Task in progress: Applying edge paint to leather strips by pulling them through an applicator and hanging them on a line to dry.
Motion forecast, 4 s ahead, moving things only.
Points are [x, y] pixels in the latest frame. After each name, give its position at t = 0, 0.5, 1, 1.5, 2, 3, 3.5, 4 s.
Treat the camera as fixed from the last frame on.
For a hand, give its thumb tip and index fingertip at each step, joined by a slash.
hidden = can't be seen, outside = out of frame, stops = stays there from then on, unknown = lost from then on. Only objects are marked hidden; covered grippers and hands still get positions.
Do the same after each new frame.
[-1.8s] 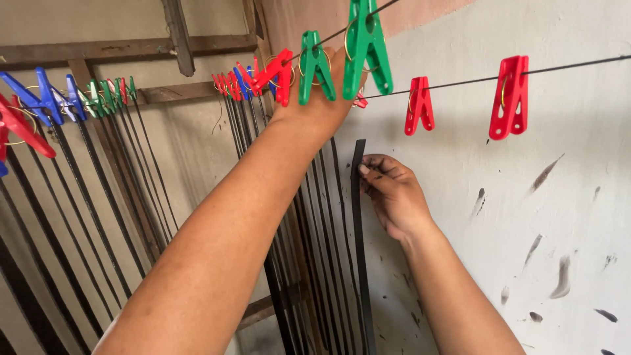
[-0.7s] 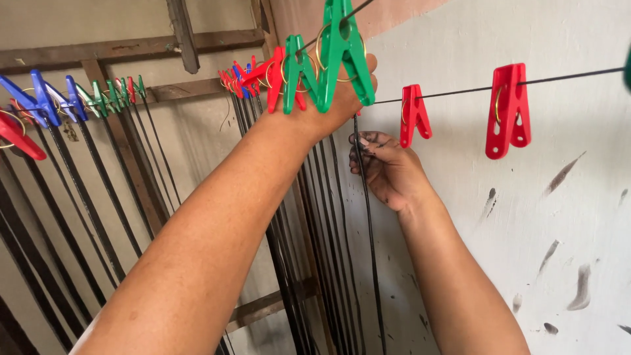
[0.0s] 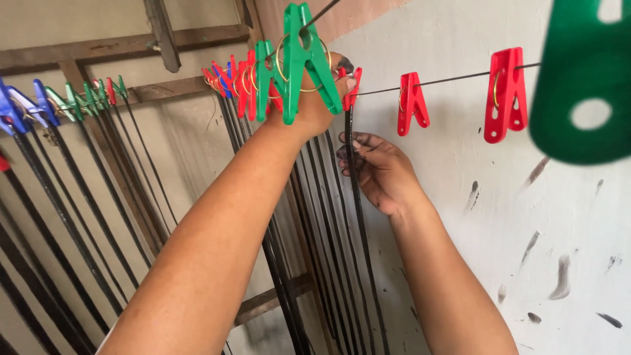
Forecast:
red plastic clothespin: [350, 89] [342, 88] [332, 88] [336, 84] [339, 90] [339, 90] hidden hidden
left hand: [353, 79]/[341, 63] [345, 81]/[332, 64] [333, 79]/[320, 81] [332, 74]/[318, 82] [323, 110]/[307, 86] unknown
right hand: [354, 143]/[344, 139] [365, 175]/[352, 169] [375, 229]/[353, 236] [391, 260]/[362, 270] [396, 262]/[367, 274] [401, 290]/[392, 284] outside outside

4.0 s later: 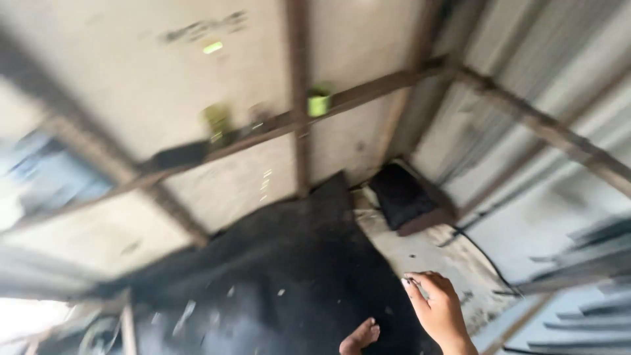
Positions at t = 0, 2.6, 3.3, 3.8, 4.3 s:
left hand: [372, 340]/[383, 333] outside outside outside outside

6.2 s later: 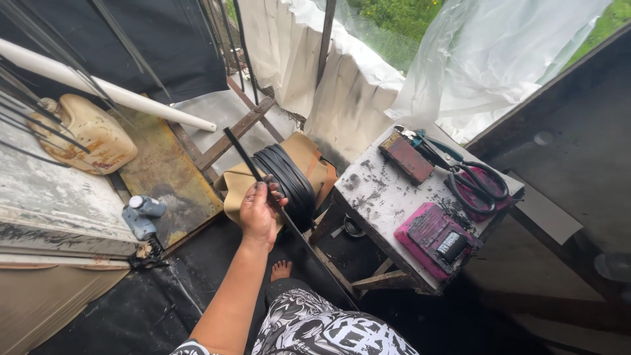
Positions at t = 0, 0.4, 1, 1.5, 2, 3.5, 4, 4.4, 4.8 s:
long black leather strip: [296, 232] [337, 292] [441, 309] [454, 297] [426, 241] [445, 230] [483, 269] [502, 288] [491, 275]
left hand: [261, 183]/[269, 178] [248, 225]/[229, 226] [414, 299]/[414, 295] [400, 274]/[410, 267] [370, 216]/[379, 209] [401, 192]/[402, 192] [434, 223]/[435, 225] [466, 242]/[453, 241] [472, 256]/[466, 248]

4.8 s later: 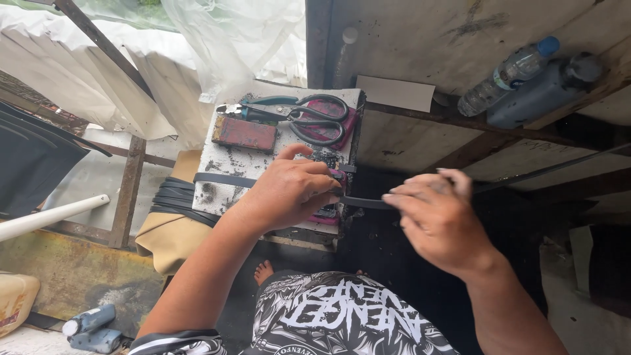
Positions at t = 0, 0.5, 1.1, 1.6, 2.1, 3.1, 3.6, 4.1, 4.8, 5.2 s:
long black leather strip: [363, 202] [297, 180] [301, 186] [355, 196] [373, 199] [286, 182] [330, 192] [372, 200] [354, 198] [292, 184]
left hand: [338, 198]/[332, 193] [256, 178]/[257, 167] [261, 179]/[256, 179] [309, 186]/[305, 187] [333, 192]/[327, 186] [240, 174]/[241, 171] [279, 182]/[279, 183] [320, 190]/[315, 189] [324, 185]/[321, 185] [242, 177]/[242, 169]
right hand: [403, 212]/[387, 199] [354, 189]/[341, 186] [353, 194]/[341, 192] [408, 207]/[395, 205] [418, 206]/[405, 202] [346, 195]/[332, 191] [390, 203]/[376, 201] [429, 214]/[417, 210] [387, 200]/[373, 192] [359, 195]/[344, 188]

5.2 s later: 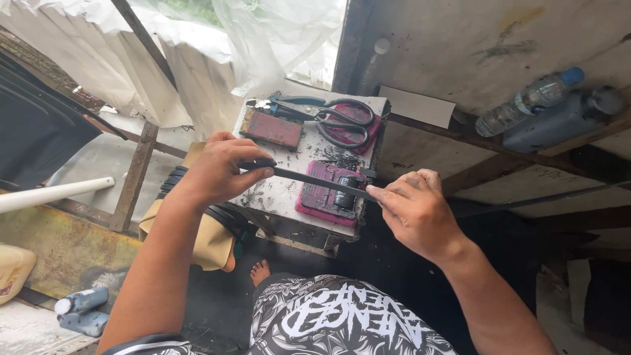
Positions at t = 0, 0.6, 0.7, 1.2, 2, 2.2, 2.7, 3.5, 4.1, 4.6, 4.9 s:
long black leather strip: [320, 182] [349, 191] [361, 195] [395, 208] [338, 185] [317, 179] [336, 187] [394, 207] [381, 203] [320, 180] [331, 185]
left hand: [272, 171]/[273, 163] [302, 178]/[302, 178] [312, 183]/[312, 182] [347, 189]/[344, 186] [296, 177]/[297, 163] [269, 170]/[270, 161] [288, 173]/[286, 174] [341, 188]/[338, 184] [354, 189]/[353, 181] [268, 168]/[270, 164] [280, 169]/[277, 169]
right hand: [384, 200]/[371, 192] [409, 210]/[396, 204] [420, 215]/[407, 210] [451, 227]/[439, 220] [398, 201]/[385, 194] [381, 198]/[368, 191] [397, 207]/[384, 201] [450, 226]/[439, 220] [413, 212]/[397, 203] [382, 197]/[371, 193] [392, 201]/[381, 198]

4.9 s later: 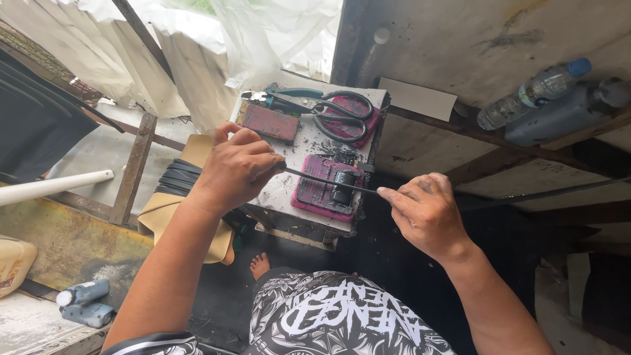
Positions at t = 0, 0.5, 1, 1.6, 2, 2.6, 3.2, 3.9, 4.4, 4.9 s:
long black leather strip: [331, 181] [377, 197] [400, 205] [385, 203] [327, 179] [352, 188] [398, 204] [393, 199] [321, 174] [319, 178]
left hand: [280, 166]/[276, 165] [322, 178]/[319, 181] [348, 186]/[343, 181] [360, 190]/[358, 180] [273, 166]/[276, 158] [298, 174]/[298, 174] [345, 190]/[341, 186] [368, 188]/[366, 178] [263, 161]/[264, 150] [267, 162]/[268, 162]
right hand: [394, 198]/[382, 196] [437, 216]/[426, 213] [456, 223]/[449, 217] [420, 213]/[406, 207] [387, 197]/[378, 192] [411, 206]/[404, 204] [450, 222]/[445, 219] [422, 206]/[408, 199] [378, 196]/[371, 191] [382, 196]/[372, 191]

